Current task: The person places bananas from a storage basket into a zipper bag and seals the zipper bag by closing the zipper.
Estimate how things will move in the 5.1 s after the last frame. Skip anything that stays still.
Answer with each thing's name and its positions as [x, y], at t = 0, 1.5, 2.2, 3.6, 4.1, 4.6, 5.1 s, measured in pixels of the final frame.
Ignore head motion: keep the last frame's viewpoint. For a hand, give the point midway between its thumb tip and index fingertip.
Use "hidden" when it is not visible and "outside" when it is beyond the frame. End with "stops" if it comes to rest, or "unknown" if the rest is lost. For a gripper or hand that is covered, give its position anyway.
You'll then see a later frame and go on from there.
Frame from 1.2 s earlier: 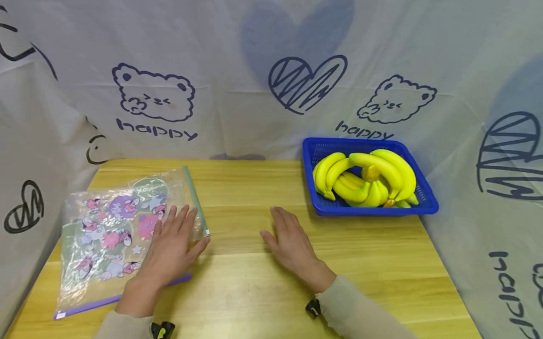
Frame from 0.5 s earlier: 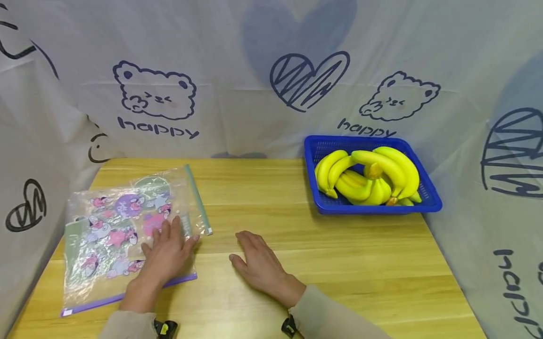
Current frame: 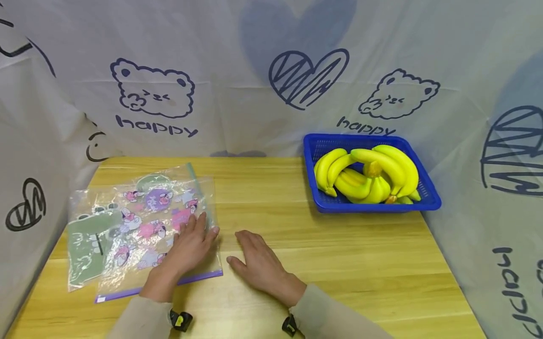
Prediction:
clear cartoon bag with purple zipper: [156, 234] [228, 220] [226, 220] [232, 208] [263, 198] [266, 201] [250, 208]
left hand: [212, 217] [239, 240] [247, 245] [258, 218] [247, 190] [232, 200] [210, 208]
right hand: [234, 241] [274, 223] [277, 212] [272, 214] [297, 181] [295, 179] [305, 181]

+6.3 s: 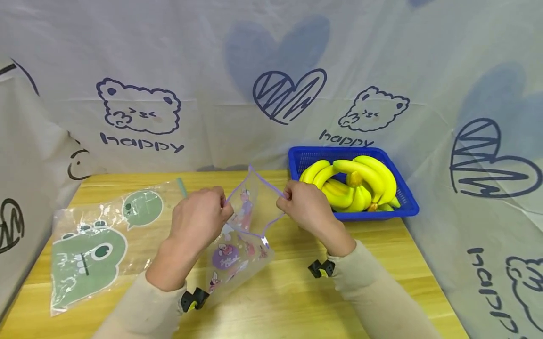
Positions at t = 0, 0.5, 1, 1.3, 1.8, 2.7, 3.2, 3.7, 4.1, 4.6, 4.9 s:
clear cartoon bag with purple zipper: [243, 234] [242, 236] [242, 237] [242, 238] [243, 238] [245, 242] [244, 243] stops
bunch of yellow bananas: [317, 174] [317, 174] [317, 174] [317, 174] [317, 174] [314, 180] [312, 180] [313, 183] stops
left hand: [221, 208] [224, 213] [226, 214] [226, 215] [226, 215] [230, 220] [229, 222] stops
right hand: [284, 200] [278, 206] [278, 207] [276, 208] [291, 190] [311, 175] [313, 170] [310, 176] [307, 183] [308, 179] [308, 179]

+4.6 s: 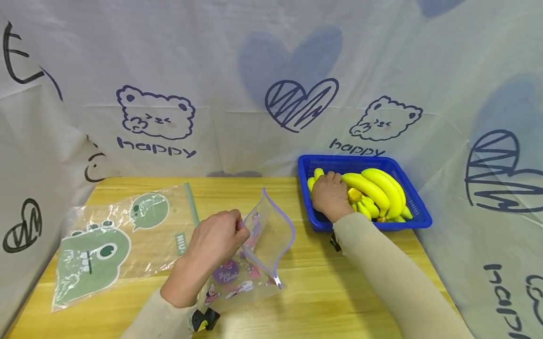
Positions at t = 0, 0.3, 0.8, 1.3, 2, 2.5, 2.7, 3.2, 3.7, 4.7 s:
clear cartoon bag with purple zipper: [252, 251] [251, 252] [251, 251] [252, 249] [257, 244] [256, 254] [256, 251] [257, 240] [256, 225] [256, 223]
bunch of yellow bananas: [324, 191] [324, 191] [326, 189] [326, 180] [307, 191] [293, 221] [293, 235] [292, 227] [286, 220] [272, 218]
left hand: [237, 229] [237, 230] [236, 227] [235, 225] [243, 220] [248, 218] [252, 218] [267, 224] [270, 222] [270, 215]
right hand: [317, 187] [318, 186] [318, 187] [322, 180] [310, 195] [297, 221] [295, 234] [290, 225] [285, 216] [277, 220]

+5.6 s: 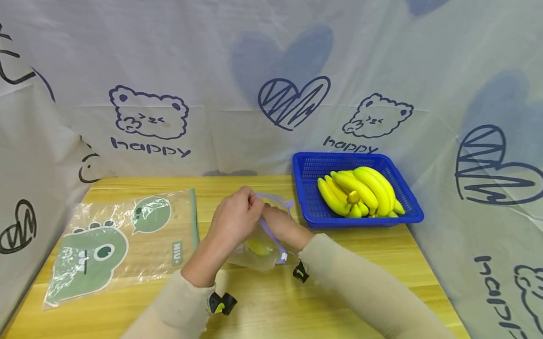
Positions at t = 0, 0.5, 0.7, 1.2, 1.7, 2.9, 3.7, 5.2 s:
clear cartoon bag with purple zipper: [256, 233] [254, 229] [256, 227] [251, 208] [250, 210] [251, 211] stops
bunch of yellow bananas: [260, 227] [257, 235] [256, 232] [251, 219] [252, 223] stops
left hand: [254, 203] [244, 197] [240, 195] [222, 185] [218, 198] [214, 194] [219, 193] [222, 197]

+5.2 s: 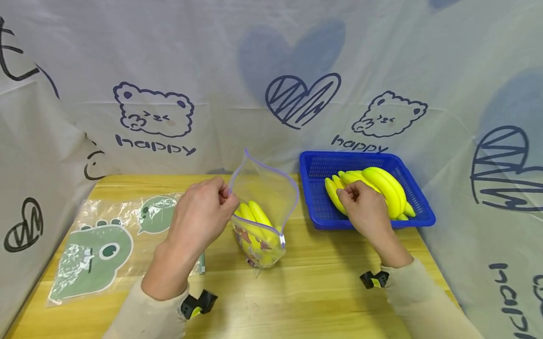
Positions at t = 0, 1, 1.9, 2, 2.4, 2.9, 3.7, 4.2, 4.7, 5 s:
bunch of yellow bananas: [341, 197] [342, 196] [331, 195] stops
right hand: [336, 192] [353, 193] [328, 194] [324, 194] [326, 188] [327, 186] [331, 180] [325, 188] [322, 192] [324, 189]

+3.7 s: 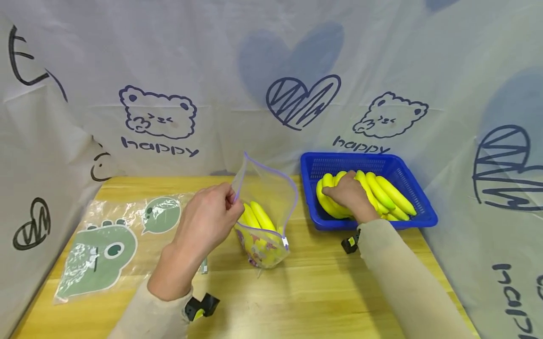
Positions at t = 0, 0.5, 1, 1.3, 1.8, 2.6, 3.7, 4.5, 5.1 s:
clear cartoon bag with purple zipper: [264, 214] [264, 213] [264, 213] [264, 213] [264, 214] [264, 214] [263, 215] [268, 225] [269, 223]
bunch of yellow bananas: [260, 228] [260, 227] [259, 227] [259, 227] [259, 228] [259, 228] [260, 229] [266, 239] [264, 239]
bunch of yellow bananas: [333, 196] [330, 196] [329, 196] [329, 196] [333, 192] [329, 183] [304, 171] [289, 197] [280, 195]
left hand: [232, 205] [233, 204] [233, 204] [233, 204] [233, 205] [233, 203] [231, 198] [242, 194] [244, 193]
right hand: [333, 181] [327, 188] [323, 193] [325, 189] [329, 185] [328, 184] [307, 174] [279, 195] [262, 183]

